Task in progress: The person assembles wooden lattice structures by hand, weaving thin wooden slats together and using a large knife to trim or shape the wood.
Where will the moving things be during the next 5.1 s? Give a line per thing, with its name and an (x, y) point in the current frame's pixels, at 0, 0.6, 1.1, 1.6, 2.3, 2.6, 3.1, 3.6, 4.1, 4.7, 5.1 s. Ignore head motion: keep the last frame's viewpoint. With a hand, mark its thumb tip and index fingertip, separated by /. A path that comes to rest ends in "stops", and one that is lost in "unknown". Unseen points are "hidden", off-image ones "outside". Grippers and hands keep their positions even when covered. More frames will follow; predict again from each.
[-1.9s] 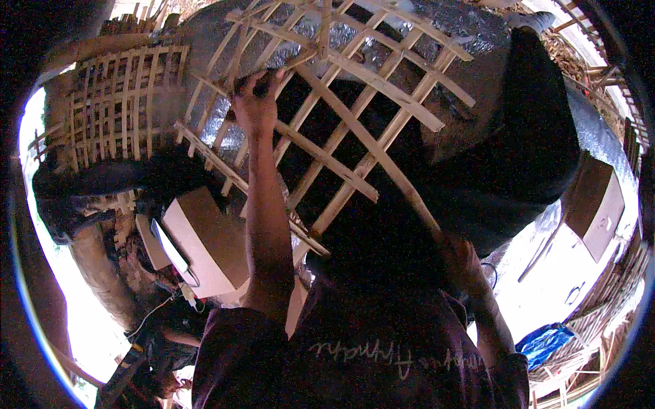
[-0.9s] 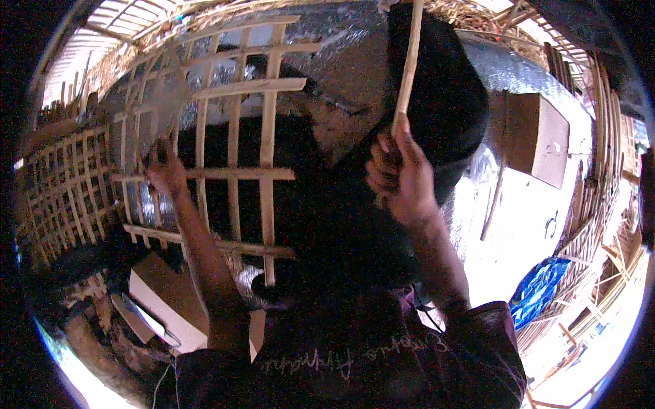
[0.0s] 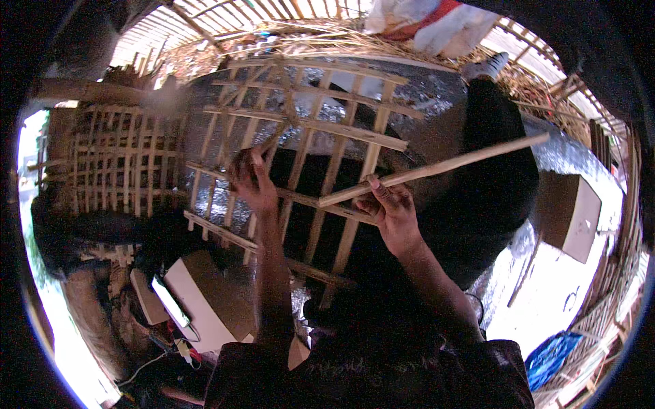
wooden lattice panel with diamond brace: (292, 158) (290, 153) (291, 157) (289, 156) (291, 156) (293, 156) (273, 155) (275, 160) (276, 151) (308, 180) (314, 178)
long thin wooden slat: (435, 169) (385, 164) (349, 177) (361, 184) (360, 177) (366, 171) (349, 187) (357, 173) (358, 169) (377, 223) (384, 227)
left hand: (257, 161)/(255, 153) (259, 171)/(261, 167) (252, 161)/(258, 161) (266, 153)/(257, 146) (269, 155)/(262, 146) (269, 156)/(259, 148) (249, 188)/(221, 188) (259, 192)/(241, 197) (253, 182)/(239, 182) (244, 182)/(230, 176) (261, 131)/(248, 123)
right hand: (378, 181)/(371, 183) (317, 182)/(316, 180) (446, 198)/(442, 177) (443, 242)/(431, 226) (430, 229)/(422, 216) (440, 217)/(433, 206) (418, 226)/(418, 213) (424, 207)/(426, 196) (422, 202)/(427, 195) (441, 283)/(442, 279) (443, 290)/(446, 285)

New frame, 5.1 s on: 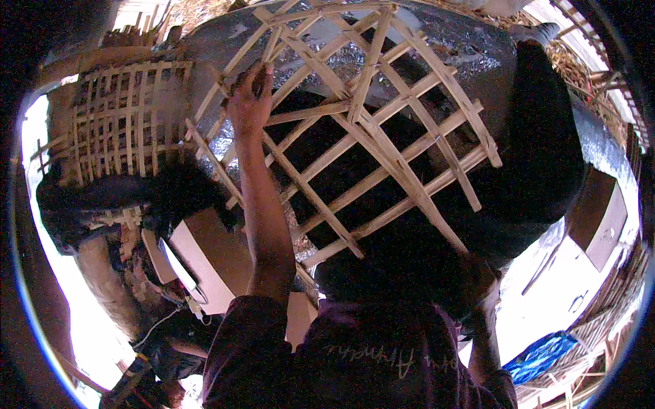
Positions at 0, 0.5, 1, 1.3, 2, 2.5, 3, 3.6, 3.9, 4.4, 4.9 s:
wooden lattice panel with diamond brace: (336, 125) (343, 129) (337, 132) (331, 132) (342, 127) (342, 126) (348, 122) (344, 122) (347, 133) (349, 144) (359, 156)
long thin wooden slat: (411, 186) (410, 175) (406, 186) (405, 187) (409, 173) (412, 171) (412, 170) (405, 167) (403, 188) (399, 189) (413, 226)
left hand: (273, 70)/(258, 62) (266, 77)/(256, 67) (261, 81)/(249, 73) (260, 80)/(250, 68) (262, 80)/(251, 67) (267, 82)/(255, 66) (266, 80)/(255, 64) (261, 82)/(250, 65) (266, 89)/(257, 69) (272, 92)/(264, 75) (276, 98)/(265, 80)
right hand: (466, 267)/(469, 261) (472, 256)/(475, 250) (463, 260)/(467, 256) (466, 259)/(469, 254) (468, 251)/(469, 248) (477, 252)/(477, 252) (474, 249)/(474, 250) (470, 245)/(473, 247) (456, 265)/(457, 266) (445, 257)/(448, 256) (468, 326)/(485, 301)

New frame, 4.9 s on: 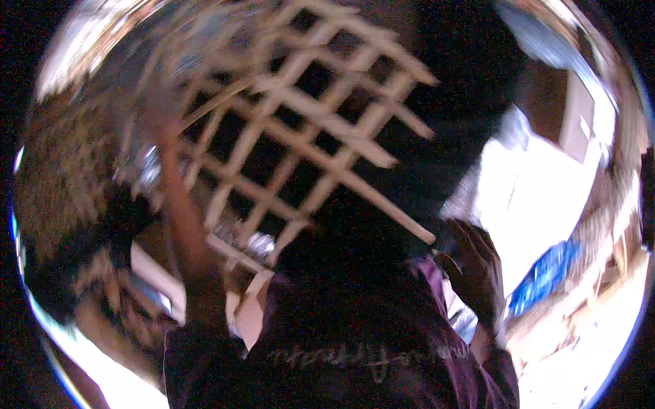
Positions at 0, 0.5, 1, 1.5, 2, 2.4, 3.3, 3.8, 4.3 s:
wooden lattice panel with diamond brace: (268, 123) (237, 106) (233, 104) (249, 121) stops
long thin wooden slat: (322, 162) (282, 157) stops
left hand: (170, 101)/(157, 90) (165, 96)/(152, 87) (160, 93)/(145, 87) (292, 158)/(268, 94) (437, 273)/(434, 261) (431, 254)/(427, 257) (400, 304)/(397, 306) (404, 297)/(395, 296) (402, 273)/(437, 275)
right hand: (441, 255)/(450, 220) (462, 307)/(480, 294) (437, 306)/(456, 298) (435, 294)/(435, 296) (423, 279)/(425, 255) (410, 286)/(406, 268) (401, 303)/(409, 270) (399, 294)/(407, 263) (412, 295)/(402, 261)

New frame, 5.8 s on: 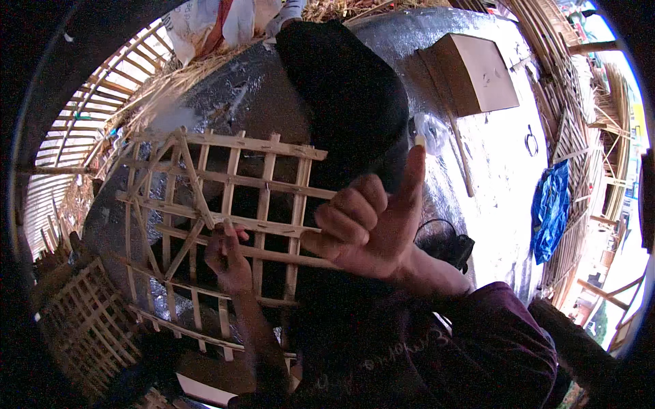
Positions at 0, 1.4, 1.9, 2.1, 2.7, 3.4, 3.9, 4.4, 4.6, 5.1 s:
long thin wooden slat: (261, 255) (261, 255) (261, 255) (261, 255) (280, 245) (267, 227) (255, 227) (256, 231) (255, 232) (260, 237)
left hand: (226, 228)/(238, 230) (229, 225)/(238, 227) (223, 226)/(234, 230) (212, 228)/(224, 230) (151, 259)/(142, 258) (159, 258)/(150, 258) (155, 261)/(149, 263) (182, 229)/(141, 240) (183, 229)/(141, 245) (184, 232)/(145, 250)
right hand: (405, 148)/(382, 208) (386, 139)/(372, 220) (343, 198)/(342, 203) (318, 267)/(283, 257) (381, 251)/(369, 231) (372, 248)/(369, 241) (362, 240)/(357, 235) (360, 247)/(355, 244) (357, 248)/(354, 243) (356, 253)/(356, 246)

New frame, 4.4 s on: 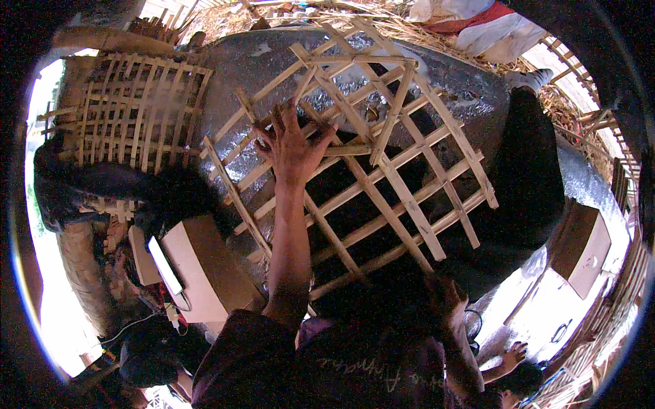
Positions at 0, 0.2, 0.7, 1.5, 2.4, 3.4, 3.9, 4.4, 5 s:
long thin wooden slat: (374, 194) (373, 194) (372, 201) (374, 212) (369, 213) (369, 213) (372, 206) (370, 206) (366, 202)
left hand: (335, 132)/(290, 99) (336, 133)/(286, 102) (330, 135)/(282, 108) (323, 135)/(273, 115) (312, 130)/(273, 108) (324, 136)/(279, 112) (327, 136)/(282, 114) (323, 138)/(279, 114) (324, 137)/(276, 113)
right hand: (431, 285)/(433, 280) (431, 283)/(434, 279) (423, 285)/(429, 281) (421, 288)/(426, 281) (492, 248)/(467, 281) (466, 296)/(469, 284) (443, 285)/(455, 275) (426, 282)/(428, 274) (417, 279)/(423, 275)

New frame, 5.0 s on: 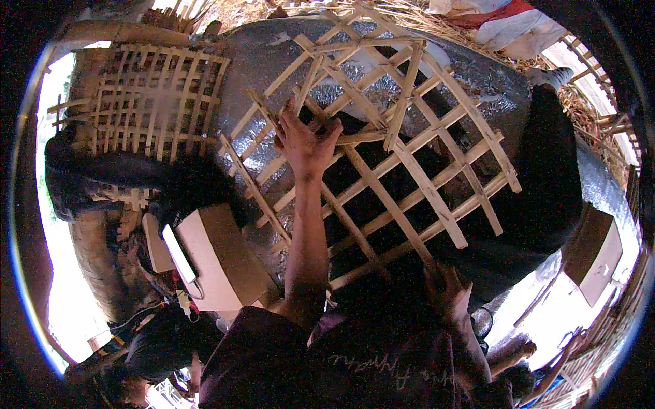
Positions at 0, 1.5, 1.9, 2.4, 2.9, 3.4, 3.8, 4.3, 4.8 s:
wooden lattice panel with diamond brace: (366, 151) (363, 152) (364, 152) (365, 152) (359, 149) (355, 149) (363, 150) (350, 153) (355, 155)
long thin wooden slat: (381, 192) (381, 194) (380, 193) (376, 190) (366, 188) (366, 188) (370, 188) (370, 191) (374, 191)
left hand: (338, 124)/(289, 99) (339, 129)/(290, 103) (336, 127)/(291, 106) (335, 130)/(292, 107) (279, 89)/(262, 91) (282, 93)/(269, 92) (285, 88)/(273, 90) (281, 99)/(273, 92) (284, 89)/(275, 91)
right hand: (431, 274)/(438, 271) (432, 279)/(433, 275) (432, 269)/(431, 265) (426, 264)/(428, 259) (427, 262)/(430, 256) (428, 260)/(429, 256) (425, 256)/(427, 253) (421, 252)/(425, 251) (431, 247)/(423, 247)

